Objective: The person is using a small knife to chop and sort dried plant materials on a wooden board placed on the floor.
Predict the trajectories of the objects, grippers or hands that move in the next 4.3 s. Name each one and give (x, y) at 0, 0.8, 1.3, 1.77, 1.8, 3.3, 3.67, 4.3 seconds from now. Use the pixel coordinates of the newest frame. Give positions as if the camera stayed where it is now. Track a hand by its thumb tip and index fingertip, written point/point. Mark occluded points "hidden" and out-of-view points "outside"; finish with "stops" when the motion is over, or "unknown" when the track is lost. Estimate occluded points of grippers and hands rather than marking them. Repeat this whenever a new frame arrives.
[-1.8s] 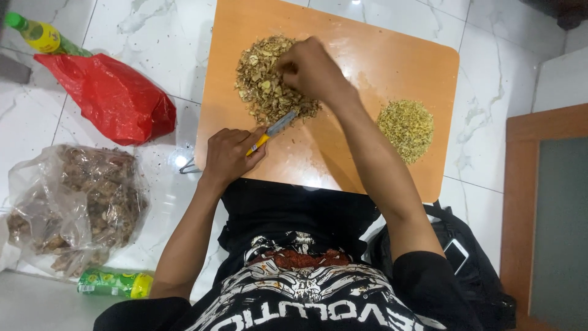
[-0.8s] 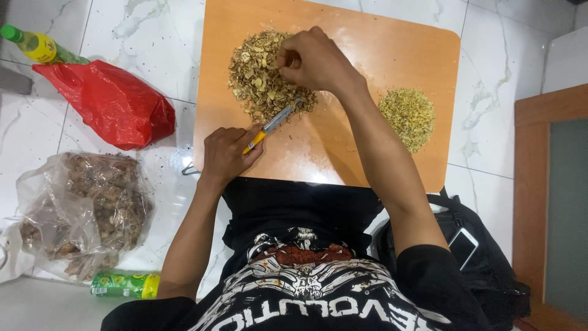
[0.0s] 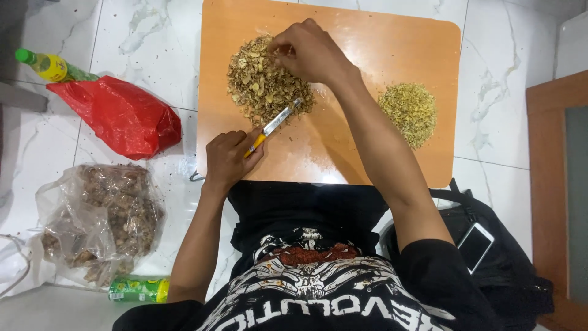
small knife with yellow handle: (270, 129) (270, 129) (269, 131) (277, 145) (284, 148) (321, 159) (314, 164) (322, 154)
left hand: (260, 141)/(258, 128) (260, 141)/(258, 130) (260, 143)/(259, 132) (274, 156)/(274, 146) (280, 160)/(280, 149) (315, 175)/(311, 162) (309, 180)/(305, 167) (314, 170)/(313, 156)
right hand: (277, 60)/(269, 52) (281, 62)/(273, 60) (283, 59)/(279, 56) (337, 140)/(332, 140) (339, 143)/(332, 141) (333, 146)/(336, 143) (335, 145)/(349, 151) (338, 146)/(352, 154)

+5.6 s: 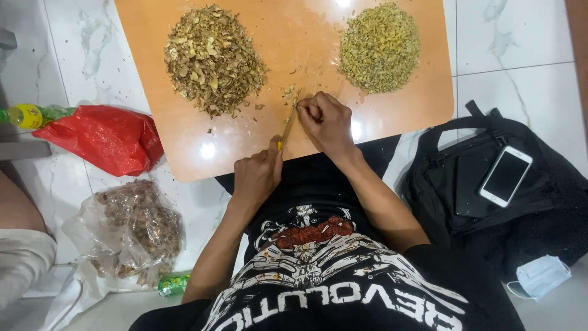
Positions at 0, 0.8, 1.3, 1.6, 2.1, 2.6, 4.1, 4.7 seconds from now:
small knife with yellow handle: (286, 130) (292, 136) (277, 132) (243, 125) (266, 145) (213, 122) (154, 95) (89, 168)
pile of coarse brown dried plant slices: (213, 61) (213, 61) (213, 61) (213, 61) (213, 61) (209, 56) (204, 54) (202, 53)
small dried plant piece: (295, 99) (307, 95) hidden hidden hidden hidden hidden hidden
left hand: (279, 150)/(277, 135) (287, 153)/(281, 143) (275, 152)/(272, 141) (240, 139)/(238, 132) (256, 163)/(256, 155) (201, 134)/(196, 124) (143, 100)/(132, 95) (93, 160)/(92, 161)
right hand: (300, 105)/(313, 119) (321, 97)/(318, 97) (325, 92)/(317, 86) (285, 106)/(280, 101) (282, 60)/(283, 37) (222, 78)/(240, 30) (195, 62)/(187, 66) (177, 45)/(180, 43)

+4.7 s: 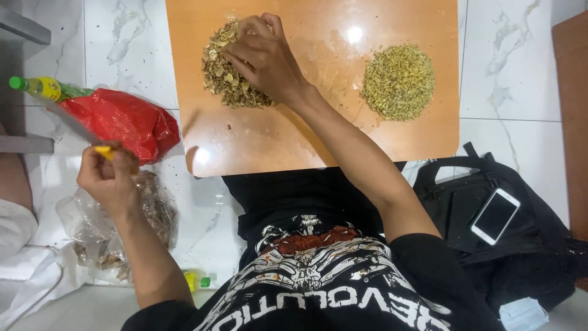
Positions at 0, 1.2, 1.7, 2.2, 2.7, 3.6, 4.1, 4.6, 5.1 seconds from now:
small knife with yellow handle: (112, 153) (214, 30) (185, 35) (202, 74) (173, 87) (185, 67) (193, 73) (182, 112) (217, 120)
left hand: (118, 146)/(115, 146) (222, 39)/(240, 23) (195, 33)/(213, 18) (212, 77)/(200, 49) (181, 86)/(189, 59) (212, 86)/(207, 74) (221, 83)/(217, 81) (194, 122)/(208, 114) (221, 141)/(219, 134)
right hand: (221, 55)/(223, 54) (219, 92)/(257, 34) (254, 49)/(261, 16) (257, 38)/(243, 17) (246, 70)/(250, 70) (243, 57)/(230, 53) (237, 65)/(239, 64) (228, 56)/(228, 55) (275, 85)/(277, 88)

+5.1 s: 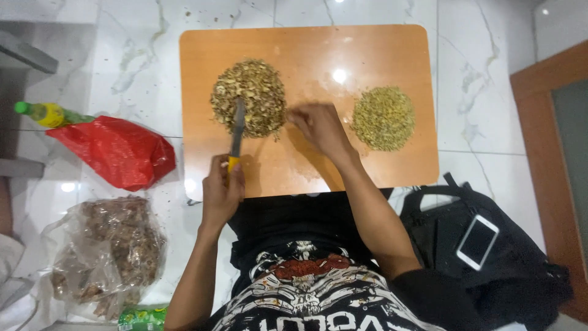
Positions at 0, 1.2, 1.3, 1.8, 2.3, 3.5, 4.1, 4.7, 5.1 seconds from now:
small knife with yellow handle: (236, 145) (309, 169) (309, 171) (309, 172) (310, 170) (291, 148) (291, 154) (228, 149) (233, 102)
small dried plant piece: (288, 115) (326, 154) (327, 154) (325, 156) (326, 156) hidden hidden hidden hidden
left hand: (238, 164)/(236, 158) (295, 186)/(306, 171) (295, 188)/(307, 173) (295, 187)/(306, 173) (299, 185)/(308, 172) (282, 166)/(286, 153) (284, 170)/(282, 171) (234, 166)/(229, 160) (253, 127)/(247, 126)
right hand: (290, 121)/(292, 123) (325, 157)/(326, 156) (325, 157)/(326, 156) (326, 159)/(326, 157) (325, 158)/(326, 158) (336, 150)/(333, 145) (333, 149)/(330, 139) (279, 103)/(283, 103) (289, 105)/(285, 91)

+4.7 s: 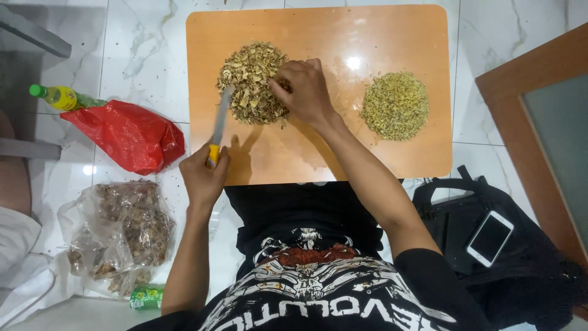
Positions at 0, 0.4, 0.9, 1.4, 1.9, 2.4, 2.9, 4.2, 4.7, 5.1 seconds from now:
small knife with yellow handle: (218, 134) (220, 84) (294, 132) (279, 163) (290, 158) (297, 148) (294, 159) (298, 152) (309, 143) (301, 152)
small dried plant piece: hidden hidden (298, 141) (308, 135) (307, 135) (309, 136) (312, 136) (313, 139) stops
left hand: (224, 152)/(219, 146) (243, 110)/(237, 109) (288, 142)/(289, 132) (275, 180)/(272, 152) (278, 184)/(288, 159) (285, 174)/(295, 147) (280, 187)/(292, 161) (283, 171)/(297, 154) (294, 163)/(308, 146) (288, 171)/(300, 154)
right hand: (269, 83)/(273, 83) (279, 85)/(274, 70) (300, 137)/(297, 128) (308, 139)/(309, 133) (307, 139)/(306, 137) (310, 140)/(308, 140) (312, 141)/(309, 140) (312, 145)/(311, 142) (314, 148)/(313, 142) (314, 151)/(312, 144)

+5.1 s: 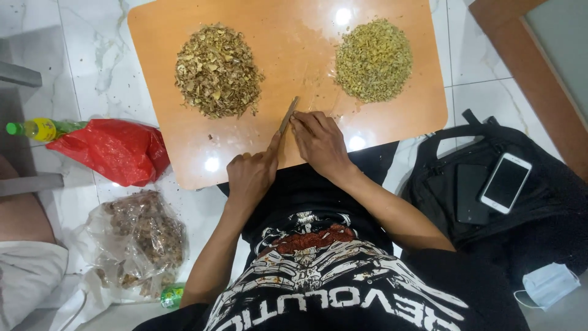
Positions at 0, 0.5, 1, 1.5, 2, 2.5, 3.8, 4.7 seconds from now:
left hand: (271, 153)/(280, 132) (270, 153)/(279, 135) (270, 149)/(280, 128) (271, 144)/(281, 119) (269, 156)/(279, 134) (269, 157)/(280, 135) (270, 158)/(280, 137) (278, 148)/(285, 128)

